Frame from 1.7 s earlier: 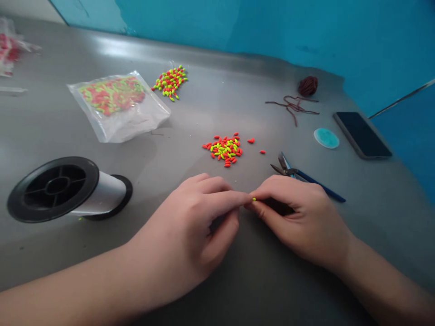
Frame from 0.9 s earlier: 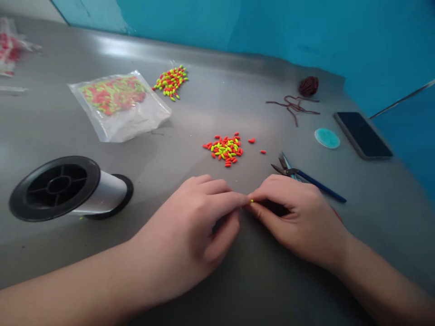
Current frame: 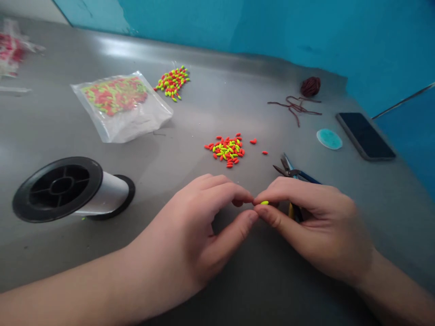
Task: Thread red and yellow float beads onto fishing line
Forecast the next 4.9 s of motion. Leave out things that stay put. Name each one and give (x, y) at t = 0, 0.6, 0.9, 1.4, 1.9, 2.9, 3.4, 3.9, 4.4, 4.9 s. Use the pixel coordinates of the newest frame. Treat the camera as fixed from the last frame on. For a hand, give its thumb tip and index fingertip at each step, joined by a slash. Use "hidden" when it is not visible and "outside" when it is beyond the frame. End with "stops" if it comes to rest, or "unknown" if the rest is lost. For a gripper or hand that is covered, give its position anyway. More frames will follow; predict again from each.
yellow float bead: (264, 203) (272, 208) (268, 198) (262, 191) hidden hidden (259, 213) (247, 200) (241, 188) (243, 190)
thin needle with fishing line: (257, 205) (274, 207) (270, 197) (259, 203) (252, 207) (261, 208) (267, 208) (257, 194) (249, 180) (254, 177)
pliers with dark blue handles: (298, 175) (298, 175) (298, 175) (298, 175) (298, 175) (298, 175) (298, 175) (298, 175) (310, 191) (284, 222)
left hand: (252, 214)/(256, 210) (255, 215)/(258, 237) (254, 210)/(261, 231) (232, 193)/(242, 187) (229, 201)/(241, 205) (236, 204)/(243, 202) (257, 218)/(256, 226) (254, 206)/(242, 222) (247, 192)/(236, 213) (240, 202)/(242, 219)
right hand: (256, 203)/(256, 211) (252, 217)/(253, 210) (265, 202)/(268, 193) (269, 188)/(265, 196) (261, 190)/(256, 196) (261, 190)/(255, 196) (252, 218)/(263, 221) (271, 195)/(298, 155) (286, 188)/(290, 172) (264, 233)/(247, 220)

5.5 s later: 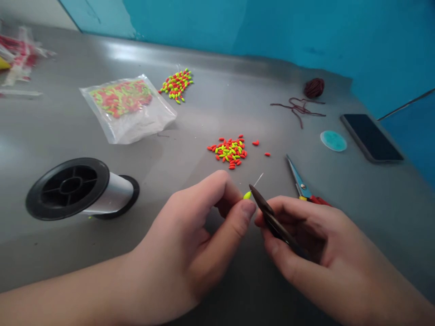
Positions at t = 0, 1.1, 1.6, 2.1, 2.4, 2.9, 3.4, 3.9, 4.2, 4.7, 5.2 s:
thin needle with fishing line: (257, 182) (253, 188) (257, 184) (262, 189) (262, 188) (257, 188) (261, 187) (263, 187) (271, 179) (272, 180) (283, 170)
pliers with dark blue handles: (277, 227) (285, 224) (279, 230) (277, 232) (278, 232) (273, 230) (277, 232) (280, 229) (287, 219) (289, 217) (304, 205)
left hand: (245, 209)/(244, 223) (239, 203)/(241, 222) (244, 208)/(252, 226) (249, 212)/(251, 236) (250, 206)/(249, 242) (250, 208)/(245, 240) (256, 202)/(268, 246) (252, 209)/(276, 246) (255, 206)/(267, 238) (240, 211)/(250, 241) (236, 204)/(237, 234)
right hand: (260, 243)/(254, 240) (271, 250)/(272, 244) (260, 257)/(257, 247) (256, 256)/(272, 254) (269, 261)/(270, 256) (254, 243)/(246, 237) (253, 248)/(237, 239) (262, 252)/(236, 232) (268, 248)/(254, 234) (265, 238)/(252, 224) (277, 217)/(262, 205)

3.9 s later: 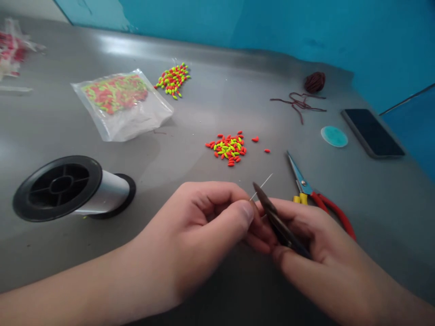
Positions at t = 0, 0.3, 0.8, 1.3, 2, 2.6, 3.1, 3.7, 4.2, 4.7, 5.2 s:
thin needle with fishing line: (263, 184) (272, 175) (273, 176) (284, 166) (248, 185) (268, 179) (258, 187) hidden hidden (251, 188) (254, 184)
pliers with dark blue handles: (281, 228) (289, 217) (291, 215) (306, 203) (282, 226) (274, 233) (274, 234) (274, 233) (274, 233) (275, 232) (280, 228)
left hand: (252, 208)/(278, 247) (255, 204)/(269, 239) (239, 209)/(250, 240) (235, 202)/(237, 233) (237, 195)/(240, 223) (242, 203)/(249, 229) (242, 203)/(248, 229) (241, 206)/(245, 230) (241, 205)/(246, 231) (244, 202)/(250, 229) (246, 200)/(249, 228)
right hand: (262, 251)/(236, 231) (268, 247)/(254, 234) (266, 237)/(252, 222) (278, 215)/(262, 203) (252, 246)/(242, 214) (256, 264)/(262, 259) (252, 258)/(254, 259) (255, 261)/(270, 264) (252, 255)/(264, 261) (249, 247)/(248, 257) (256, 243)/(250, 244)

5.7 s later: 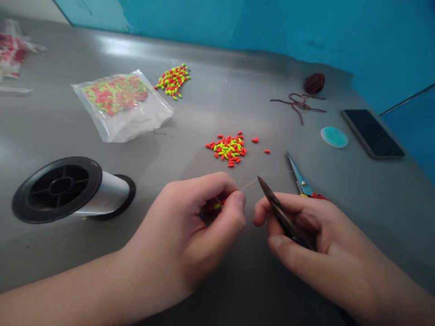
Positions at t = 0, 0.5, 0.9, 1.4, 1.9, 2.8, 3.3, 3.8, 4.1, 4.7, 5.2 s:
thin needle with fishing line: (257, 180) (260, 177) (270, 145) (253, 152) (236, 166) (237, 184) (250, 224) (256, 193) (259, 178) (277, 178) (290, 178)
pliers with dark blue handles: (285, 220) (293, 210) (295, 208) (285, 217) (281, 225) (254, 221) (250, 225) stops
line strung with red and yellow beads: (216, 206) (216, 206) (214, 207) (219, 217) (216, 218) (209, 220) (220, 233) hidden hidden hidden (217, 215)
left hand: (238, 197)/(240, 223) (238, 199)/(234, 225) (239, 195)/(233, 222) (243, 183)/(251, 204) (246, 184)/(248, 212) (237, 172)/(244, 198) (255, 193)/(252, 223) (271, 212)/(270, 241) (274, 214)/(265, 245) (268, 238)/(259, 266) (236, 163)/(251, 188)
right hand: (262, 239)/(253, 228) (268, 232)/(261, 217) (265, 223)/(262, 214) (265, 239)/(257, 233) (262, 244)/(249, 230) (258, 217)/(251, 187) (266, 202)/(248, 199) (259, 214)/(247, 210) (261, 210)/(252, 209) (255, 217)/(255, 215) (271, 188)/(269, 200)

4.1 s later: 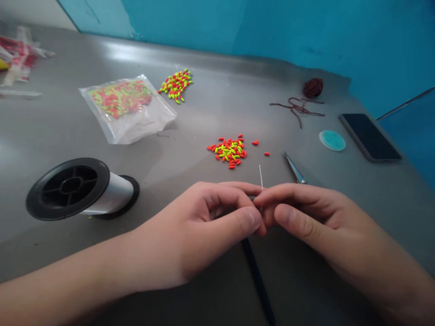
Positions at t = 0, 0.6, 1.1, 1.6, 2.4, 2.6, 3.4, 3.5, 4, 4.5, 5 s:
thin needle with fishing line: (261, 178) (278, 179) (290, 179) (294, 177) (271, 207) (276, 212) (258, 186) (257, 187) (244, 166) (248, 168) (244, 165)
red float bead: (266, 154) (266, 154) (266, 154) (266, 154) (266, 154) (266, 154) (266, 154) (266, 154) (266, 154) (266, 154) (242, 123)
line strung with red and yellow beads: hidden hidden (220, 215) (218, 214) hidden hidden (230, 237) (230, 237) (227, 218) (228, 218) hidden
left hand: (276, 213)/(268, 242) (270, 235)/(261, 262) (240, 164)/(254, 188) (237, 166)/(251, 189) (270, 214)/(268, 207) (277, 211)/(281, 215) (269, 205)/(245, 218) (266, 196)/(247, 215) (248, 175)/(236, 198) (251, 176)/(236, 200) (246, 176)/(233, 199)
right hand: (263, 208)/(255, 209) (258, 216)/(257, 214) (272, 188)/(271, 200) (275, 186)/(272, 196) (253, 212)/(244, 217) (258, 211)/(246, 226) (281, 165)/(274, 141) (274, 165)/(270, 145) (266, 168)/(253, 145) (267, 141)/(257, 125) (244, 129)/(244, 131)

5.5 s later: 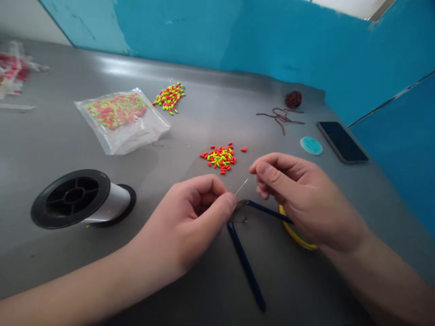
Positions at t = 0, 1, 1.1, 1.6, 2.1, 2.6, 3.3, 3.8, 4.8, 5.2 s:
thin needle with fishing line: (241, 187) (243, 196) (242, 197) (242, 198) (246, 199) hidden hidden hidden hidden hidden
red float bead: (235, 149) (251, 189) (251, 190) (250, 191) (254, 188) (259, 187) (247, 186) (246, 186) hidden hidden
left hand: (242, 198)/(225, 219) (238, 203)/(229, 228) (239, 203)/(230, 228) (234, 207)/(229, 230) (247, 200)/(238, 213) (248, 207)/(248, 222) (225, 194)/(230, 197) (224, 189)/(226, 192) (225, 188)/(227, 193) (220, 185)/(223, 189)
right hand: (252, 163)/(252, 174) (249, 178)/(248, 187) (248, 179)/(247, 188) (249, 181)/(247, 189) (251, 182)/(248, 187) (248, 183)/(252, 198) (246, 187)/(243, 191) (245, 188)/(244, 195) (244, 189)/(243, 195) (244, 191)/(241, 198)

